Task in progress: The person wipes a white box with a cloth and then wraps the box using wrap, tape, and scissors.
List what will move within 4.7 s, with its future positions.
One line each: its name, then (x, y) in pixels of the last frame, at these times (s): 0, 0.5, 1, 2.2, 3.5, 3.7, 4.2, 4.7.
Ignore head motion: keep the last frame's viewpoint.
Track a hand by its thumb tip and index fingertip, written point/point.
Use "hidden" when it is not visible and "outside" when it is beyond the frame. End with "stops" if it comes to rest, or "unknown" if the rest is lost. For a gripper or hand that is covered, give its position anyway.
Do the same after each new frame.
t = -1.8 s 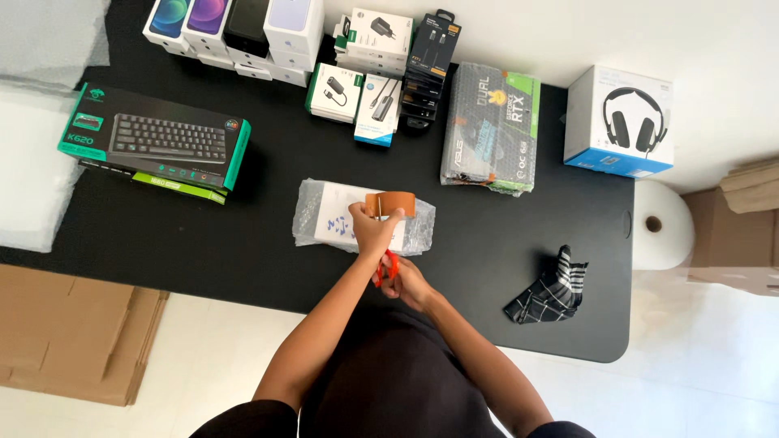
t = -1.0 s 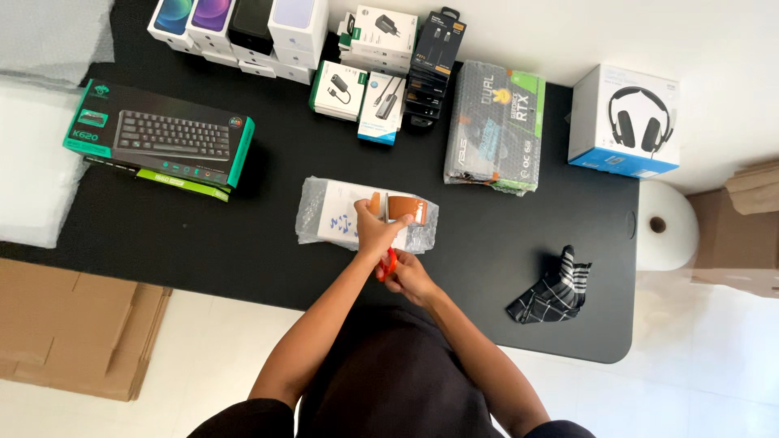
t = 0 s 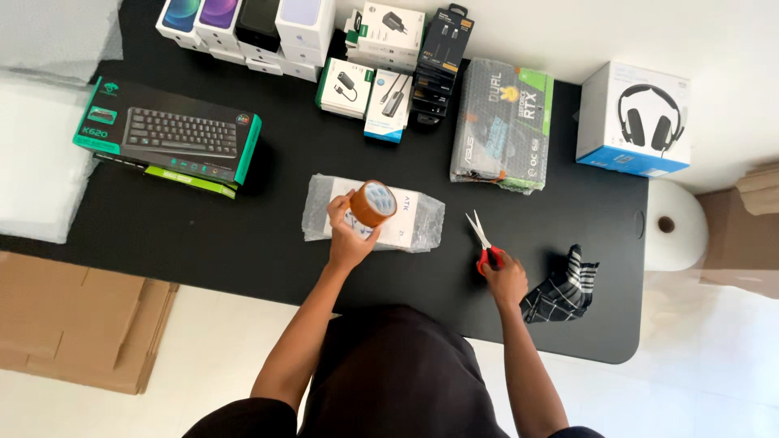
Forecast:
brown tape roll: (372, 203) (364, 209) (360, 205) (360, 205) (428, 232) (422, 230) (399, 228) (398, 230)
short strip of brown tape: (351, 193) (365, 182) (450, 191) (408, 194) (424, 201) (421, 198) (377, 173) (395, 174)
left hand: (380, 221)/(346, 201) (375, 218)/(365, 188) (430, 236)/(447, 199) (406, 221)/(401, 192) (424, 228)/(428, 204) (411, 214)/(421, 193) (390, 204)/(369, 169) (397, 216)/(387, 166)
right hand: (482, 264)/(497, 253) (478, 265)/(498, 254) (465, 202)/(453, 191) (453, 212)/(449, 218) (433, 239)/(459, 199) (424, 232)/(451, 194) (403, 233)/(436, 201) (404, 235)/(433, 204)

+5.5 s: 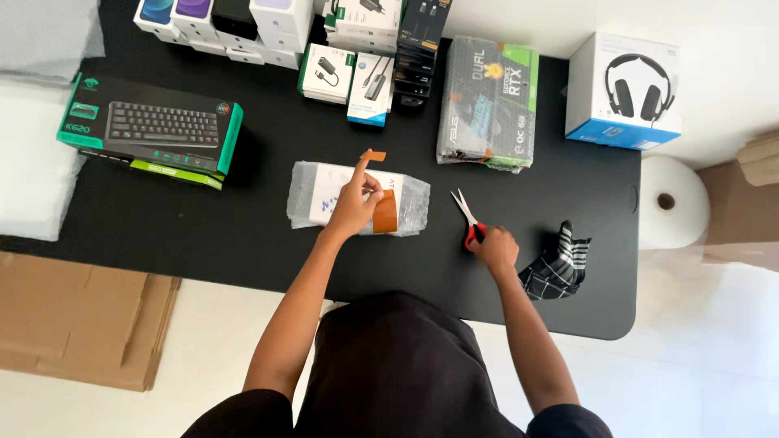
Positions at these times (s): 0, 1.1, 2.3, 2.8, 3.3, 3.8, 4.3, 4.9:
brown tape roll: (385, 213) (386, 214) (389, 219) (389, 217) (396, 196) stops
red-handled scissors: (471, 223) (428, 198) (469, 215) stops
short strip of brown tape: (375, 156) (390, 156) (367, 161) (362, 158) (353, 143) (389, 177) (404, 167) (408, 170)
short strip of brown tape: hidden (393, 194) (387, 180) (383, 177) (382, 169) (399, 190) (397, 191) (403, 186)
left hand: (379, 194)/(370, 151) (386, 195)/(384, 153) (382, 182)/(364, 158) (379, 180)/(361, 161) (380, 173)/(355, 139) (403, 198)/(391, 179) (395, 197)/(393, 169) (399, 200)/(400, 162)
right hand: (472, 244)/(483, 234) (440, 209)/(430, 189) (461, 233)/(481, 224) (412, 219)/(414, 218) (386, 220)/(385, 211) (412, 194)/(409, 205) (405, 192)/(405, 200) (412, 191)/(413, 197)

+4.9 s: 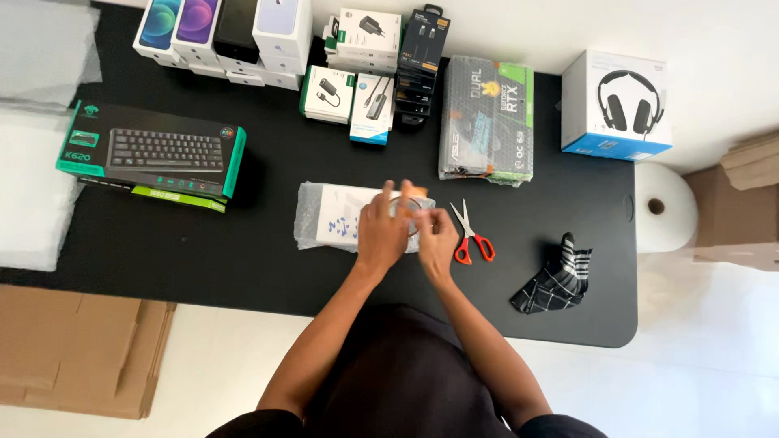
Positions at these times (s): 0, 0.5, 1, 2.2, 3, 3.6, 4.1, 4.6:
white box in bubble wrap: (363, 218) (363, 218) (363, 218) (365, 221) (385, 207) (389, 220) stops
brown tape roll: (405, 215) (410, 218) (485, 203) (494, 209) stops
short strip of brown tape: (416, 191) (368, 200) (389, 218) (378, 180) (337, 178) (355, 195) (356, 181) (371, 171)
short strip of brown tape: (411, 207) (366, 215) (382, 233) (373, 194) (331, 186) (353, 203) (353, 199) (363, 180)
left hand: (407, 220)/(408, 184) (379, 226)/(364, 197) (389, 243)/(383, 217) (372, 210)/(371, 177) (359, 216)/(330, 167) (370, 220)/(359, 189) (365, 208)/(351, 172) (374, 213)/(371, 166)
right hand: (420, 211)/(421, 217) (429, 223)/(433, 215) (491, 215)/(498, 211) (385, 249)/(390, 263) (391, 238)/(435, 207) (412, 233)/(421, 233) (419, 219)/(441, 201) (424, 206)/(431, 186)

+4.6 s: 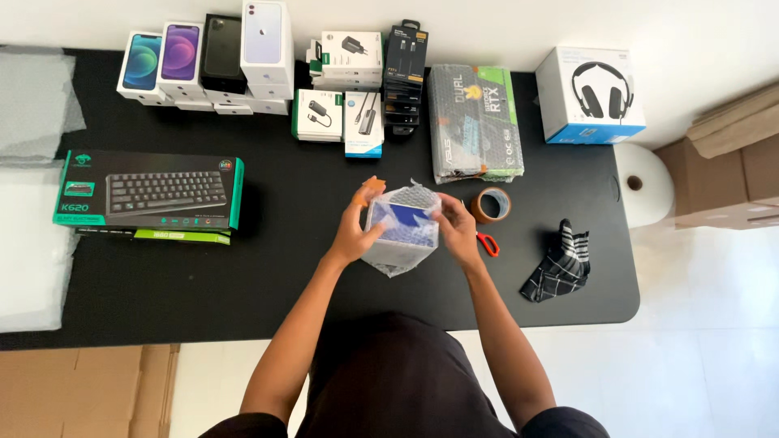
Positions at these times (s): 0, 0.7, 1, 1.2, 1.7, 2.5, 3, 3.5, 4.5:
short strip of brown tape: (375, 185) (379, 179) (372, 179) (380, 179) (392, 196) (381, 202) (382, 212) (382, 198) (412, 215)
short strip of brown tape: (369, 195) (363, 192) (361, 190) (362, 194) (363, 203) (366, 219) (368, 227) (371, 212) (396, 231)
left hand: (383, 225)/(375, 180) (382, 210)/(382, 178) (382, 216)/(380, 176) (382, 217)/(385, 177) (392, 221)/(392, 203) (401, 237)/(384, 201) (395, 228)/(379, 215) (392, 216)/(380, 204) (400, 220)/(405, 208)
right hand: (429, 211)/(433, 192) (428, 228)/(431, 198) (424, 227)/(427, 202) (424, 225)/(425, 209) (421, 227)/(420, 215) (430, 228)/(421, 211) (421, 238)/(428, 225) (422, 220)/(430, 222) (421, 224)/(427, 220)

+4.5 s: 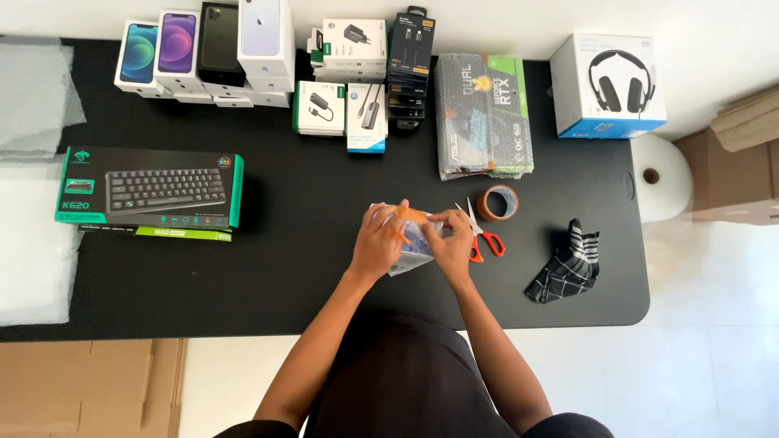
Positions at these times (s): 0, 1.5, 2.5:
short strip of brown tape: (398, 232) (385, 211) (386, 212)
left hand: (402, 221)/(407, 209) (399, 222)/(373, 178) (401, 225)/(380, 179)
right hand: (424, 224)/(430, 220) (410, 224)/(414, 211) (412, 210)/(413, 207)

